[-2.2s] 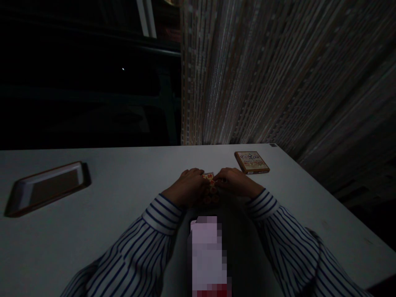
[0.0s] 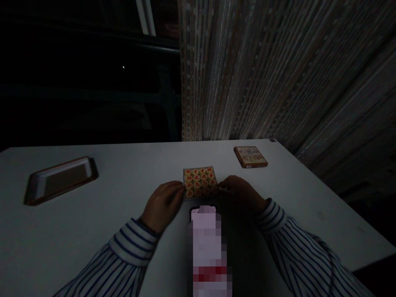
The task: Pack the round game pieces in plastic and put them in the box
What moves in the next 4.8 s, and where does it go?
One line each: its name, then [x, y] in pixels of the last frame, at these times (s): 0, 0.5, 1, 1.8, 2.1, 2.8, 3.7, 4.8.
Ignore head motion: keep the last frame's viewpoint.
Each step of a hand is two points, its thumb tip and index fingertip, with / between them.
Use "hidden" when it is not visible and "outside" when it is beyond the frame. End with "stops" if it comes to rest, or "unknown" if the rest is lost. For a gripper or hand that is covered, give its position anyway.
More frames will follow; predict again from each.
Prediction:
left hand: [185, 193]/[186, 187] [188, 196]/[188, 187] stops
right hand: [222, 194]/[219, 188] [215, 192]/[212, 186] [210, 195]/[209, 189] [211, 195]/[211, 189] [207, 197]/[205, 188] [200, 197]/[198, 189] [215, 194]/[213, 182] [216, 195]/[211, 185]

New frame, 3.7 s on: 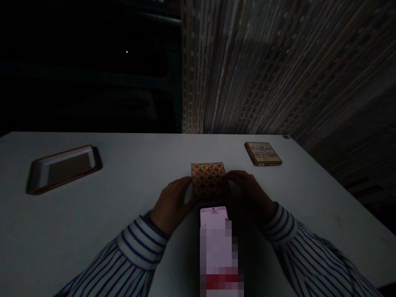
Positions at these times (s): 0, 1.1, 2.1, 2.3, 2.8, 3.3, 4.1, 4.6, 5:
clear plastic case of round game pieces: [209, 179] [208, 177] [207, 174] [207, 174] [198, 176] stops
left hand: [196, 197]/[194, 178] [194, 195]/[195, 179] [192, 191]/[192, 176] [191, 191]/[191, 177] [176, 194]/[175, 190] [106, 193]/[120, 192] outside unknown
right hand: [224, 191]/[222, 179] [225, 193]/[220, 182] [223, 189]/[220, 175] [223, 190]/[220, 176] [237, 184]/[235, 173] [229, 164]/[225, 166] [125, 161]/[122, 163] [93, 168]/[96, 167] [91, 166]/[94, 172]

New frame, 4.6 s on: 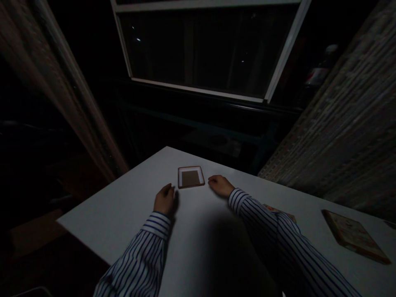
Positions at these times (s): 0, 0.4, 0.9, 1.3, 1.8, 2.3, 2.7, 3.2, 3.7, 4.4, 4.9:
Chinese chess cardboard box lid: [191, 177] [190, 177] [191, 178] [193, 177] [203, 178] [216, 179] [227, 182] [244, 184] [258, 187] [273, 191] [269, 195]
right hand: [209, 183]/[207, 182] [203, 179]/[201, 183] [203, 180]/[200, 182] [208, 179]/[204, 181] [218, 179]/[215, 176] [233, 180]/[228, 178] [246, 187]/[240, 181] [266, 189]/[257, 185] [280, 197]/[272, 189] [296, 194]/[286, 190] [293, 192]/[284, 192]

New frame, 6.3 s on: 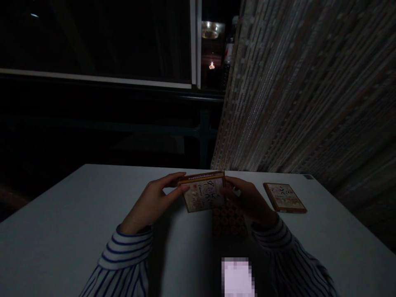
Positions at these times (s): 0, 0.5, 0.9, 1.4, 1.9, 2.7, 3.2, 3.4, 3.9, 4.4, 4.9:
Chinese chess cardboard box lid: [203, 191] [205, 194] [205, 196] [207, 188] [212, 192] [214, 184] [212, 182] [208, 177] [210, 171] stops
left hand: [186, 188]/[186, 174] [189, 183]/[187, 171] [189, 183]/[190, 176] [189, 179]/[190, 176] [199, 188]/[199, 178] [199, 184]/[197, 175] [199, 183]/[195, 174] [195, 179]/[191, 172] [198, 184]/[192, 167] [195, 183]/[191, 168] [198, 184]/[195, 172]
right hand: [224, 191]/[219, 180] [224, 190]/[218, 181] [225, 189]/[219, 178] [227, 185]/[222, 174] [232, 185]/[224, 174] [235, 186]/[232, 170] [234, 183]/[233, 167] [228, 187]/[227, 170] [229, 183]/[227, 171] [230, 187]/[229, 166] [230, 189]/[226, 171]

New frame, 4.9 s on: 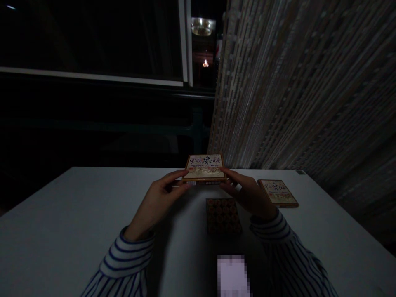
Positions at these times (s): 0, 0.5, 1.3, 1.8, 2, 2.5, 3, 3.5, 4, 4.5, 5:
Chinese chess cardboard box lid: [205, 169] [205, 172] [208, 177] [210, 179] [213, 181] [222, 176] [225, 177] [223, 181] [223, 186] stops
left hand: [190, 183]/[188, 171] [190, 185]/[189, 171] [192, 187]/[191, 174] [194, 189]/[193, 175] [195, 190]/[194, 175] [203, 185]/[202, 171] [209, 180]/[207, 168] [210, 180]/[210, 172] [211, 184]/[211, 177] stops
right hand: [223, 188]/[219, 169] [225, 184]/[221, 169] [227, 187]/[223, 172] [230, 187]/[226, 175] [234, 187]/[229, 175] [244, 182]/[239, 171] [246, 180]/[241, 172] [241, 182]/[237, 176] [240, 184]/[236, 179] [240, 186]/[236, 182] [240, 187]/[236, 184]

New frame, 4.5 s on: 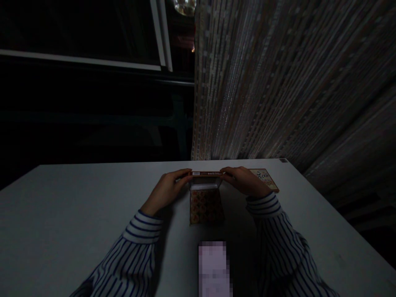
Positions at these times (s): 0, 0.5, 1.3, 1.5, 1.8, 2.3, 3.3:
left hand: [192, 178]/[193, 171] [193, 178]/[194, 173] [192, 179]/[193, 174] [193, 180]/[194, 175] [193, 181]/[195, 177] [194, 184]/[197, 181] [192, 190]/[193, 185]
right hand: [222, 178]/[219, 173] [222, 178]/[219, 176] [221, 178]/[219, 175] [221, 178]/[219, 176] [222, 180]/[220, 178] [223, 182]/[221, 180] [223, 188]/[221, 184]

